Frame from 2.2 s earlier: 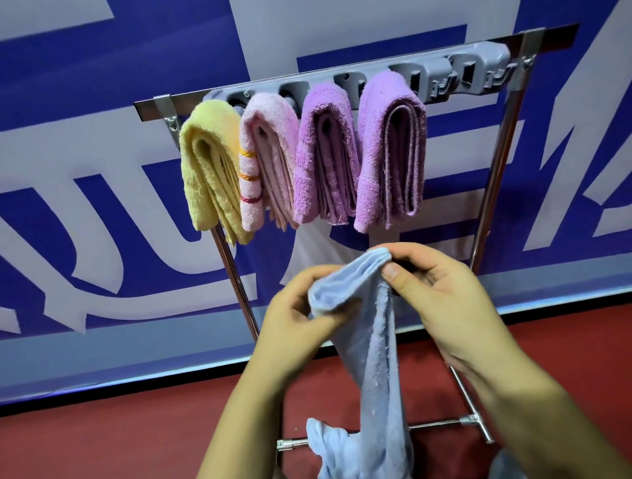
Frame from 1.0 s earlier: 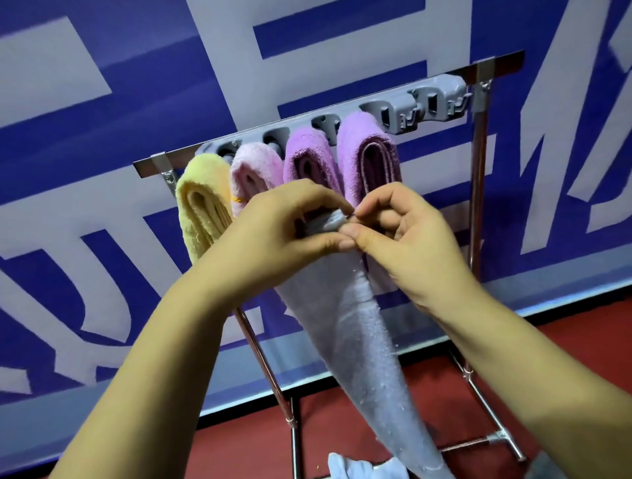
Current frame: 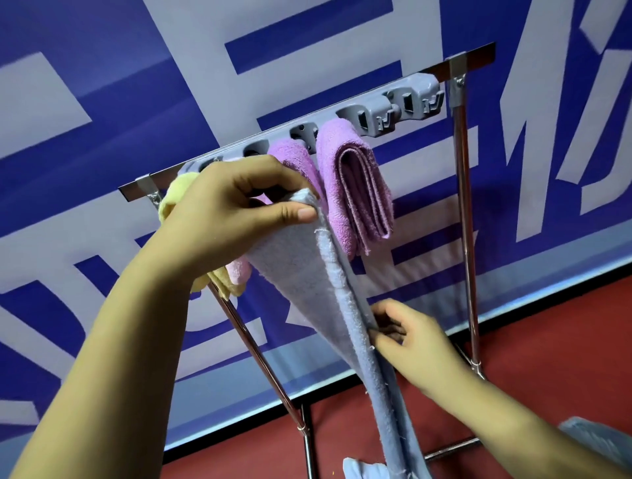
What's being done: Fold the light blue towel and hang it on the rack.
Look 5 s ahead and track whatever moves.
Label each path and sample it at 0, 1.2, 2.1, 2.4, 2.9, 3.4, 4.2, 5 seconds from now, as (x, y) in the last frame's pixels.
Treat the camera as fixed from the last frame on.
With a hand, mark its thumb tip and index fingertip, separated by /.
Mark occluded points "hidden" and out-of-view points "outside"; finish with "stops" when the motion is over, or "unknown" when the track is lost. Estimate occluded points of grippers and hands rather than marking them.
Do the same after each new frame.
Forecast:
light blue towel: (354, 331) (347, 319) (342, 332) (337, 336) (350, 383) (370, 382) (377, 390) (365, 388)
left hand: (320, 210)/(318, 197) (297, 159)/(289, 149) (265, 170)/(258, 170) (270, 185)/(267, 179) (304, 240)/(295, 229) (300, 307)/(318, 325) (332, 311)/(334, 286) (336, 319)/(315, 266)
right hand: (366, 334)/(359, 326) (371, 342)/(366, 343) (382, 338)/(397, 333) (390, 368)/(355, 380) (364, 386)/(349, 380) (372, 310)/(349, 303) (373, 302)/(348, 289) (370, 259)/(343, 268)

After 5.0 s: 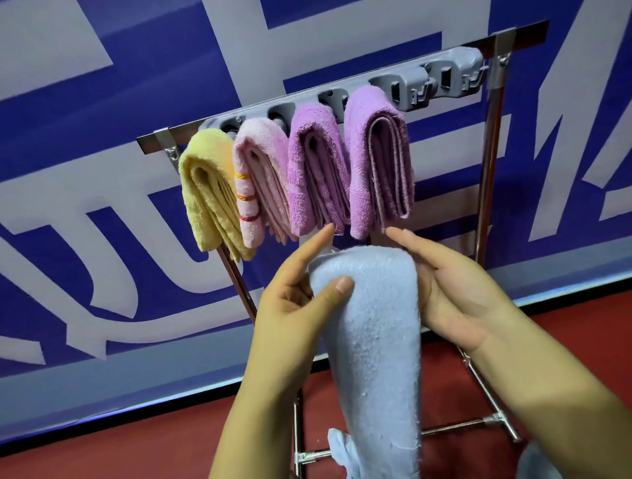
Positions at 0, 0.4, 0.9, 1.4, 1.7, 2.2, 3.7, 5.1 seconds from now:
light blue towel: (377, 356) (372, 342) (356, 302) (336, 300) (352, 296) (321, 295) (394, 292) (447, 111)
left hand: (354, 286)/(340, 231) (339, 247)/(326, 205) (311, 222)/(264, 168) (304, 194)/(261, 140) (294, 209)/(254, 150) (277, 198)/(243, 156) (343, 179)/(346, 164) (439, 51)/(423, 80)
right hand: (394, 232)/(366, 238) (378, 258)/(375, 205) (345, 184)/(336, 140) (335, 190)/(327, 125) (323, 170)/(317, 131) (328, 197)/(324, 142) (399, 180)/(390, 125) (402, 19)/(408, 23)

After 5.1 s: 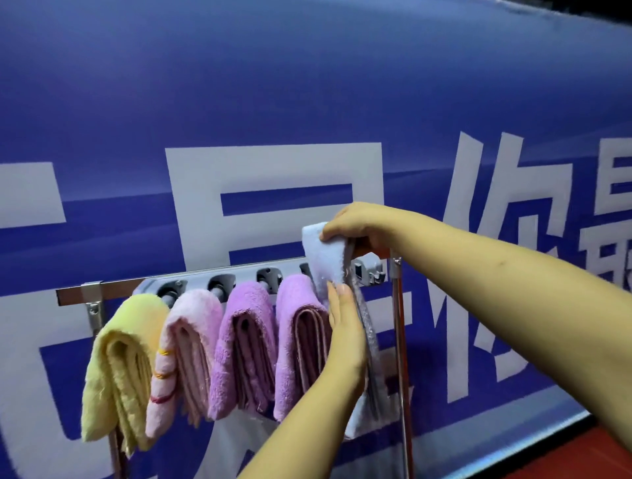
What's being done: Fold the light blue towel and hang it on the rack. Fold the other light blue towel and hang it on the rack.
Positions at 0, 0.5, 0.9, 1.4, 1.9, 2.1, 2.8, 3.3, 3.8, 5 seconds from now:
light blue towel: (357, 306) (349, 304) (339, 295) (344, 259) (367, 274) (363, 279) (350, 325) (350, 298) hidden hidden
left hand: (347, 273)/(340, 278) (393, 310)/(336, 297) (384, 302)/(326, 282) (366, 283)/(328, 248) (347, 287)/(355, 265) (346, 283)/(346, 271) (360, 297)/(358, 272) (369, 427)/(347, 366) outside outside
right hand: (323, 240)/(329, 240) (316, 259)/(320, 265) (315, 246)/(323, 251) (361, 210)/(362, 215) (426, 271)/(418, 273) (425, 304)/(416, 303) (370, 348)/(368, 345) (361, 351)/(350, 358) outside outside

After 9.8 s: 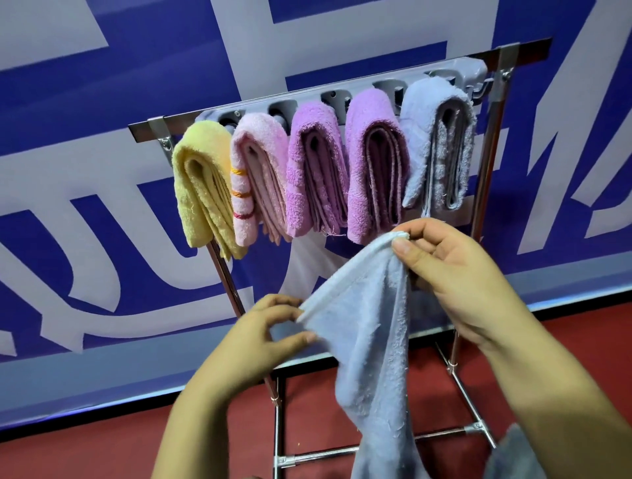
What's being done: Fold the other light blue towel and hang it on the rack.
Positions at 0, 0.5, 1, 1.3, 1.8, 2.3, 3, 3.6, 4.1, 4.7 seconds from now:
light blue towel: (373, 356) (356, 314) (346, 342) (344, 347) (352, 363) (364, 364) (353, 349) (351, 343) (358, 336) (349, 313)
left hand: (326, 340)/(318, 331) (253, 231)/(257, 215) (265, 251)/(269, 258) (280, 258)/(270, 271) (329, 259)/(324, 262) (325, 257)/(339, 250) (327, 270)/(307, 228) (338, 235)/(324, 167) (355, 211)/(347, 194) (336, 181)/(332, 166)
right hand: (392, 243)/(386, 239) (410, 190)/(404, 188) (382, 224)/(370, 227) (367, 232)/(374, 234) (335, 258)/(338, 253) (336, 258)/(334, 238) (354, 253)/(346, 230) (345, 224)/(359, 177) (371, 243)/(364, 217) (357, 311)/(362, 300)

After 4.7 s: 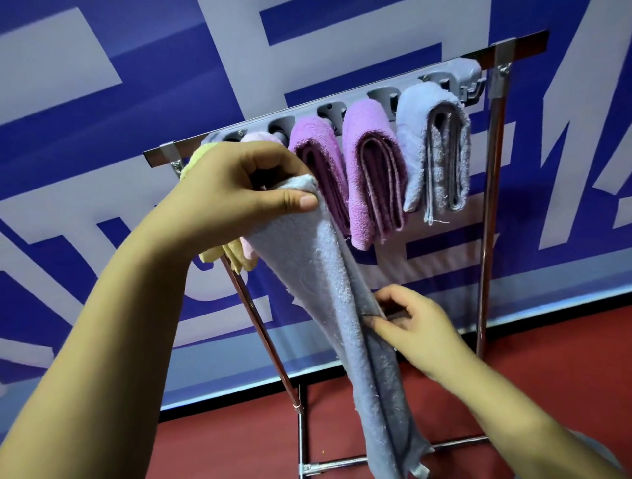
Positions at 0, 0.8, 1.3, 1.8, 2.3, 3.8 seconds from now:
light blue towel: (348, 321) (335, 318) (324, 315) (324, 318) (322, 330) (361, 358)
left hand: (322, 197)/(319, 183) (311, 188)/(306, 173) (305, 186)/(297, 176) (292, 185)/(284, 175) (304, 200)/(294, 189) (340, 293)/(331, 261)
right hand: (361, 319)/(364, 308) (373, 324)/(358, 325) (350, 322)/(360, 320) (359, 323)/(376, 323) (359, 356)/(334, 368) (363, 280)/(382, 222)

